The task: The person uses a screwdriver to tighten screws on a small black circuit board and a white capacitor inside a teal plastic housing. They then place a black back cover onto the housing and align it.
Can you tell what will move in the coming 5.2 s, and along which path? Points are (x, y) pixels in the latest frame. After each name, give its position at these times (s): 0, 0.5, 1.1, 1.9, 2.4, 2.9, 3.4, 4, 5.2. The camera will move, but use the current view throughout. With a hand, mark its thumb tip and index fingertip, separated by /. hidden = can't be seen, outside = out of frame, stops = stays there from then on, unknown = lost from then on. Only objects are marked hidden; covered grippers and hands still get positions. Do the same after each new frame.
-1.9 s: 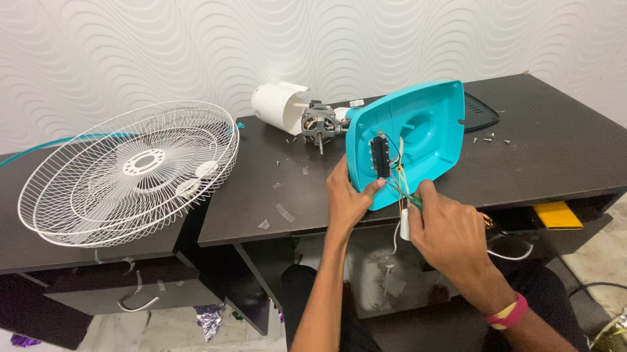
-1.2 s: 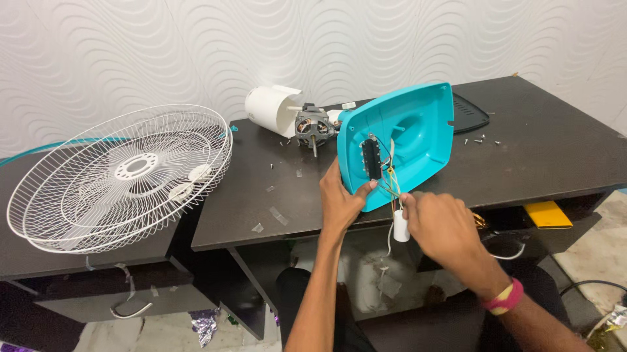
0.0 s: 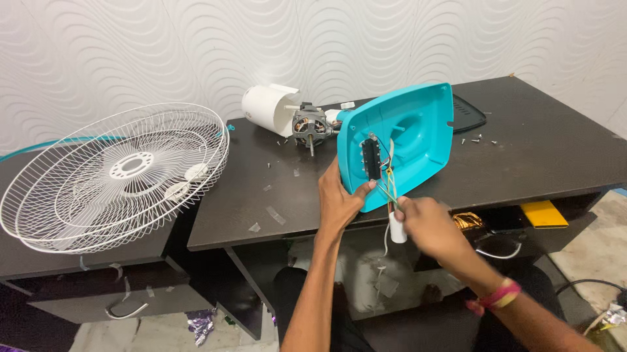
green-handled screwdriver: (396, 202) (395, 194) (392, 196) (443, 179) (420, 213) (441, 208) (442, 181) (425, 183) (442, 150)
teal plastic fan housing: (395, 144) (397, 143) (398, 144) (404, 147) (400, 148) (396, 150) (399, 148) (391, 151) (378, 148)
white cylindrical capacitor: (397, 228) (397, 228) (397, 228) (397, 228) (403, 226) (427, 221) (435, 153) (411, 148) (413, 143)
left hand: (375, 182)/(359, 152) (375, 182)/(360, 154) (376, 183)/(361, 153) (381, 187)/(364, 160) (374, 183)/(351, 156) (365, 181)/(346, 158) (369, 182)/(335, 160) (412, 176)/(401, 143) (403, 176)/(386, 160)
right hand: (396, 199)/(402, 213) (397, 197)/(411, 198) (392, 205)/(405, 213) (434, 186)/(439, 204) (389, 238)/(412, 213) (416, 230)/(426, 205) (427, 172)/(425, 165) (402, 169)/(413, 158) (411, 150)/(422, 135)

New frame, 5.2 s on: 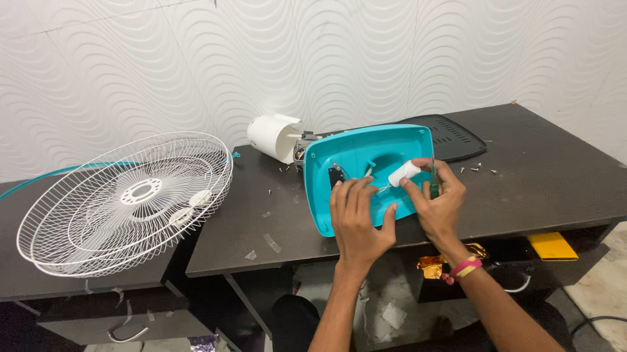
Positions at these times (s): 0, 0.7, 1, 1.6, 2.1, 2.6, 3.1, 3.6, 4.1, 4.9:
green-handled screwdriver: (434, 181) (416, 183) (420, 182) (416, 180) (401, 183) (405, 177) (402, 178) (402, 181) (433, 186) (476, 168)
white cylindrical capacitor: (404, 174) (393, 177) (398, 175) (397, 177) (385, 179) (387, 176) stops
left hand: (394, 206)/(377, 190) (370, 186)/(365, 177) (367, 191)/(354, 176) (392, 194)/(366, 168) (388, 196)/(369, 169) (393, 192)/(369, 168) (390, 190)/(369, 168) (388, 189)/(370, 164) stops
right hand: (403, 180)/(414, 165) (389, 176)/(399, 161) (395, 173)/(406, 155) (394, 174)/(399, 163) (381, 179)/(390, 165) (390, 176)/(394, 162) (386, 176)/(391, 162) (386, 177)/(390, 162) (420, 170)/(420, 164) (466, 174)/(472, 165)

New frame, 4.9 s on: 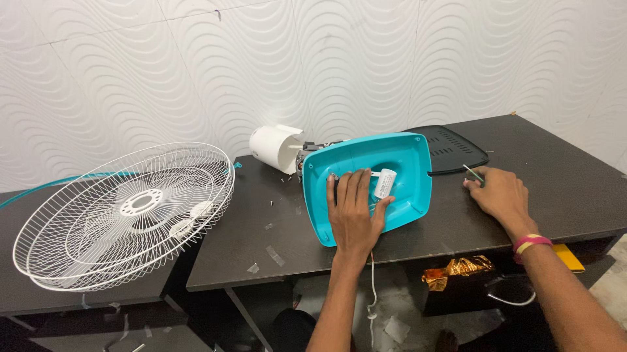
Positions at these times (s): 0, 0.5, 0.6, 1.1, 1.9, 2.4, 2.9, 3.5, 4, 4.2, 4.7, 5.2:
green-handled screwdriver: (477, 177) (480, 169) (486, 165) (308, 235) (263, 207) (273, 239) (422, 170) (400, 179) (399, 176) (398, 174) (399, 174) (405, 172)
small silver screw: (271, 202) (271, 202) (271, 202) (271, 202) hidden hidden (387, 167) (373, 175) (372, 172) (373, 172) hidden hidden
right hand: (467, 183)/(473, 174) (467, 169)/(475, 173) (471, 162)/(475, 172) (315, 238)/(293, 219) (277, 209)/(276, 208) (273, 241)/(273, 236) (391, 170)/(393, 164) (378, 178)/(381, 171) (378, 175)/(381, 169) stops

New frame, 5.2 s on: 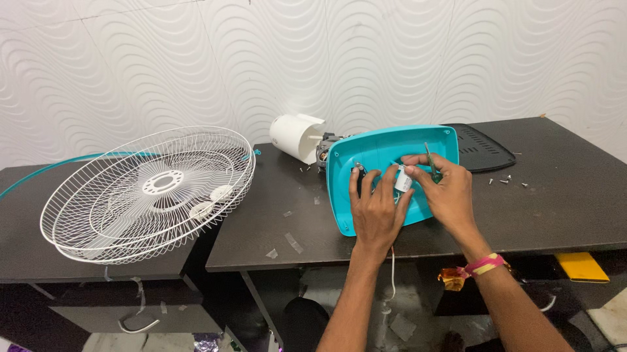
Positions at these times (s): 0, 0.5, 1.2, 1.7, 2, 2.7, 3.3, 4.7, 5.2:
green-handled screwdriver: (433, 168) (431, 170) (427, 172) (427, 171) (427, 171) (421, 166) (412, 169) (401, 170) (405, 173)
left hand: (413, 191)/(395, 167) (411, 192)/(390, 165) (408, 190)/(395, 165) (408, 190)/(394, 178) (406, 189)/(393, 180) (401, 189)/(390, 180) (398, 187)/(389, 175) (396, 185)/(389, 174) (401, 188)/(390, 174)
right hand: (406, 167)/(407, 163) (406, 167)/(406, 162) (404, 169)/(405, 163) (404, 168)/(405, 163) (404, 167)/(405, 162) (399, 164)/(407, 161) (397, 164)/(403, 160) (389, 160)/(403, 163) (391, 165)/(400, 163)

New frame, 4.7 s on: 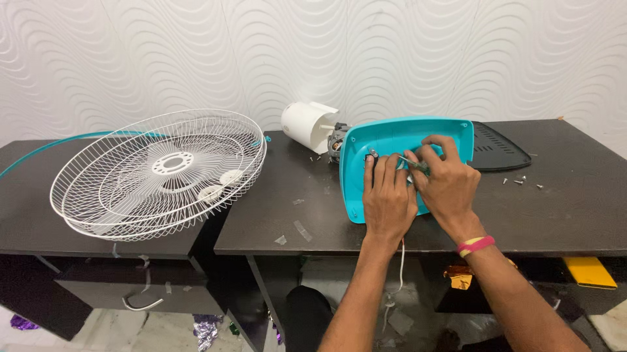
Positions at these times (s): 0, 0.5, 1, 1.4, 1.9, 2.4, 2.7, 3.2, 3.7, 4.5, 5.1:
green-handled screwdriver: (417, 166) (421, 170) (424, 181) (425, 176) (423, 174) (421, 171) (422, 177) (423, 178) (424, 171) (419, 179) (419, 175)

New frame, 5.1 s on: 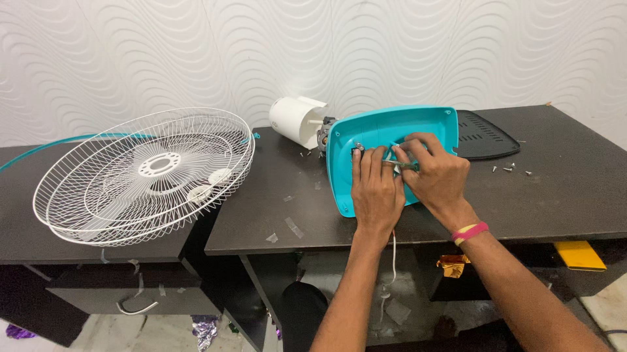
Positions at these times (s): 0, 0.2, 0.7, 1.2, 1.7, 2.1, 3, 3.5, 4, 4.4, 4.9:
green-handled screwdriver: (406, 165) (403, 166) (410, 169) (405, 162) (407, 165) (411, 167) (430, 159) (446, 164) (432, 164) (438, 165) (432, 162)
white cylindrical capacitor: (397, 169) (396, 170) (398, 166) (397, 168) (399, 167) (407, 158) stops
left hand: (401, 175)/(391, 162) (396, 172)/(390, 159) (402, 173)/(391, 161) (401, 174)/(393, 161) (401, 175)/(391, 161) (399, 174)/(391, 161) (402, 175)/(392, 160) (403, 173)/(392, 150) stops
right hand: (395, 149)/(407, 152) (394, 148)/(406, 150) (400, 151)/(404, 148) (394, 149)/(405, 146) (398, 148)/(406, 149) (393, 152)/(410, 146) (409, 158)/(431, 141) (440, 173)/(435, 155) (432, 171)/(441, 156) (433, 165)/(440, 163) (427, 166)/(435, 159)

